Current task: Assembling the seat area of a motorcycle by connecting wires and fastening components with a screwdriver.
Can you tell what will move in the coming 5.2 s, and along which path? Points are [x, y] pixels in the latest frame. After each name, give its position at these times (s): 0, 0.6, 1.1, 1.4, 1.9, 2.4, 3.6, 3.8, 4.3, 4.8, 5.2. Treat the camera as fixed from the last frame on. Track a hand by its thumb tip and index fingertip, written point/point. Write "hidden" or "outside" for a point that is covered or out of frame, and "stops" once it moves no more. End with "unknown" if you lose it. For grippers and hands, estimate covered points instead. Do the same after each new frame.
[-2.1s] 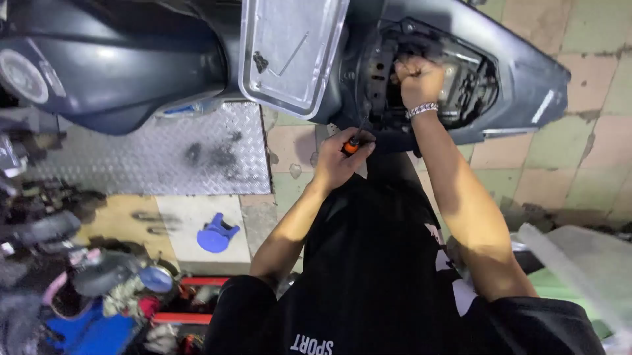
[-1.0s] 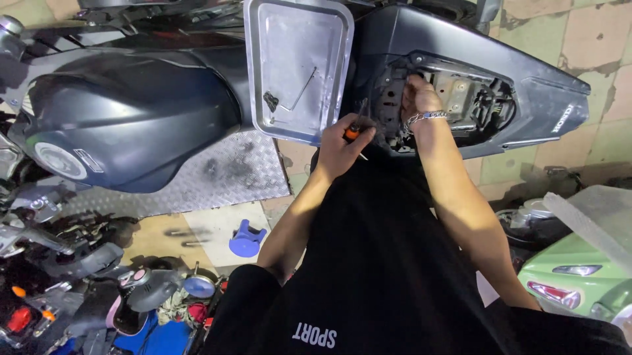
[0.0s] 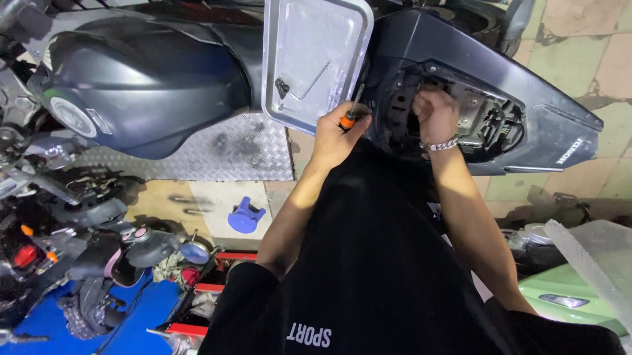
orange and black screwdriver: [348, 120] [365, 127] [377, 112] [380, 102] [387, 97] [389, 100] [384, 95] [391, 98] [389, 101] stops
left hand: [370, 117]/[369, 112] [384, 125]/[382, 119] [384, 119]/[382, 94] [388, 108]/[384, 93] [396, 94]/[393, 92] [394, 117]/[389, 89] [391, 105]/[381, 91] [395, 100]/[390, 91] [386, 105]/[389, 92] stops
right hand: [422, 88]/[422, 94] [412, 86]/[411, 88] [412, 89]/[411, 81] [407, 95]/[406, 85] [410, 96]/[411, 90] [420, 93]/[430, 100] [417, 95]/[418, 90] [413, 94]/[416, 88] [406, 98]/[412, 87] [417, 95]/[425, 89] [432, 77]/[418, 72]

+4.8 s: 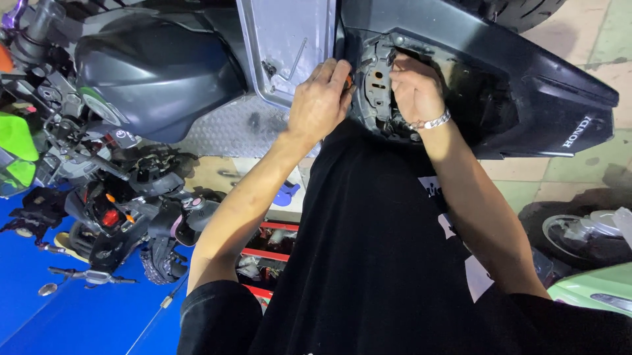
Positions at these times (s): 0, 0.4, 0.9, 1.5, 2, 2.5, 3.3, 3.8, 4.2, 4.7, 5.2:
left hand: [347, 86]/[347, 71] [348, 87]/[347, 71] [345, 91]/[347, 75] [347, 89]/[348, 73] [347, 93]/[347, 70] [344, 92]/[344, 73] [344, 95]/[346, 72] [342, 87]/[352, 82] [363, 97]/[346, 78] [362, 85]/[349, 79] [357, 97]/[346, 75]
right hand: [393, 73]/[398, 66] [409, 51]/[396, 45] [399, 56]/[403, 53] [406, 71]/[410, 58] [397, 72]/[401, 58] [395, 75]/[402, 69] [392, 77]/[395, 66] [386, 79]/[390, 63] [385, 80]/[386, 65] [385, 83]/[387, 67] [404, 70]/[407, 74]

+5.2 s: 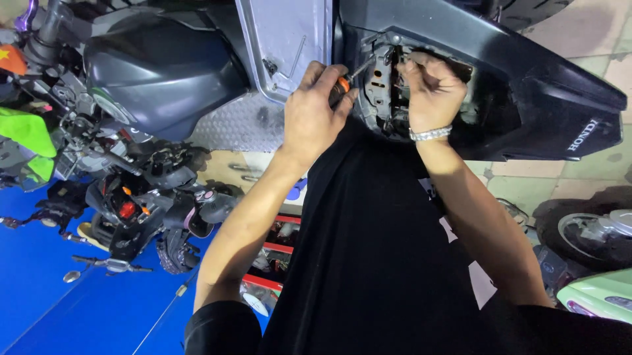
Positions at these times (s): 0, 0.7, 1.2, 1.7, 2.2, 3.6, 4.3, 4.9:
orange and black screwdriver: [343, 85] [362, 70] [366, 73] [373, 75] [380, 76] [363, 73] [369, 75] [426, 113]
left hand: [356, 93]/[345, 71] [363, 72]/[361, 57] [346, 72]/[370, 58] [372, 75]/[379, 79] [387, 69]/[370, 57] [342, 76]/[332, 68] [335, 62]/[336, 66] [397, 46]/[387, 40]
right hand: [407, 64]/[410, 68] [393, 67]/[392, 60] [393, 66]/[395, 61] [394, 75]/[396, 61] [394, 77]/[394, 60] [374, 58]/[381, 73] [383, 38]/[389, 65] [424, 72]/[424, 80]

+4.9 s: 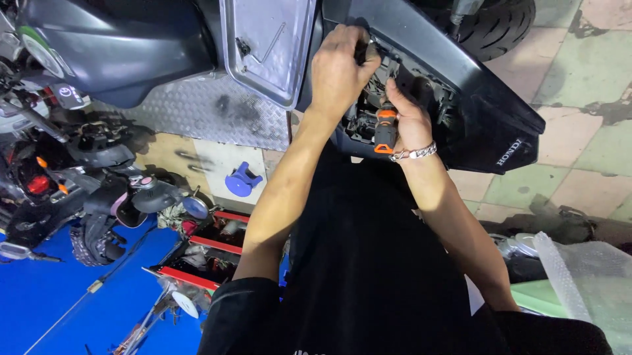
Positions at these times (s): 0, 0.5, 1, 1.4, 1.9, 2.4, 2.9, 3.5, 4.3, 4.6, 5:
orange and black screwdriver: [387, 118] [392, 121] [393, 118] [396, 119] [391, 122] [289, 84] [256, 37] [237, 55] stops
left hand: [369, 51]/[361, 44] [375, 36]/[363, 53] [370, 49]/[363, 36] [365, 39]/[357, 49] [272, 21]/[271, 29] [284, 105]/[275, 107] [273, 72]/[267, 52] [345, 76]/[335, 38] [345, 72]/[329, 34] stops
right hand: [389, 81]/[388, 89] [393, 83]/[391, 93] [392, 80]/[390, 89] [395, 80]/[393, 89] [389, 87]/[387, 96] [281, 65]/[294, 79] [320, 92]/[342, 72] [359, 75]/[368, 76] [354, 61]/[366, 47] [348, 65]/[356, 54] [349, 67]/[362, 49]

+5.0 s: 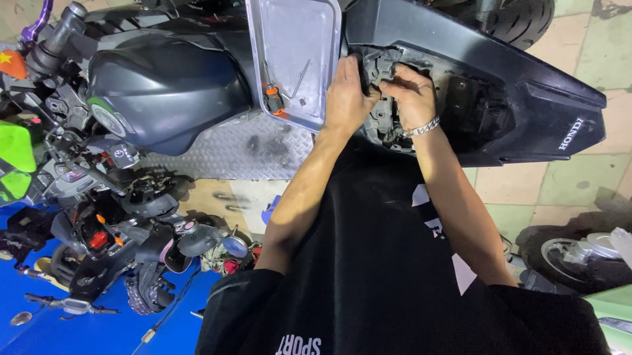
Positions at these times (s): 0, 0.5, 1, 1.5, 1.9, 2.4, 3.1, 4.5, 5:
left hand: [376, 90]/[357, 58] [375, 89]/[360, 61] [379, 80]/[379, 51] [369, 65]/[373, 51] [370, 64]/[372, 49] [374, 64]/[374, 48] [371, 63]/[373, 49] [395, 56]/outside [325, 138]/[322, 128]
right hand: [379, 85]/[389, 67] [379, 81]/[386, 73] [379, 82]/[387, 65] [375, 75]/[386, 73] [372, 89]/[382, 70] [386, 84]/[382, 72] [383, 79]/[378, 69] [404, 102]/[408, 97] [323, 143]/[312, 113]

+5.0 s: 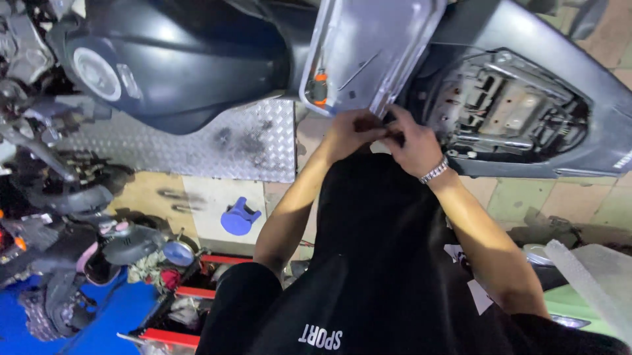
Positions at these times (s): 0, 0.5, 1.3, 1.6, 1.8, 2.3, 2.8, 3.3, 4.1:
orange and black screwdriver: [321, 80] [321, 81] [400, 119] [417, 125] [423, 129] [445, 139] [471, 151] [480, 149] [484, 144]
small dark fastener: [352, 95] [352, 95] [352, 95] [357, 87] [360, 82] [372, 65] [442, 110] [451, 116] hidden
left hand: [386, 136]/[381, 125] [297, 112]/[296, 112] [329, 75]/[328, 73] [354, 71]/[350, 68] [357, 64]/[354, 66] [373, 73]/[374, 70] [450, 109]/[449, 106] [462, 109]/[462, 107] [475, 70]/[521, 15]
right hand: [385, 140]/[386, 107] [315, 108]/[311, 85] [396, 126]/[404, 112] [413, 131]/[417, 121] [418, 137]/[428, 126] [440, 147]/[447, 133] [470, 155]/[472, 143] [480, 153]/[477, 142] [481, 147]/[479, 150]

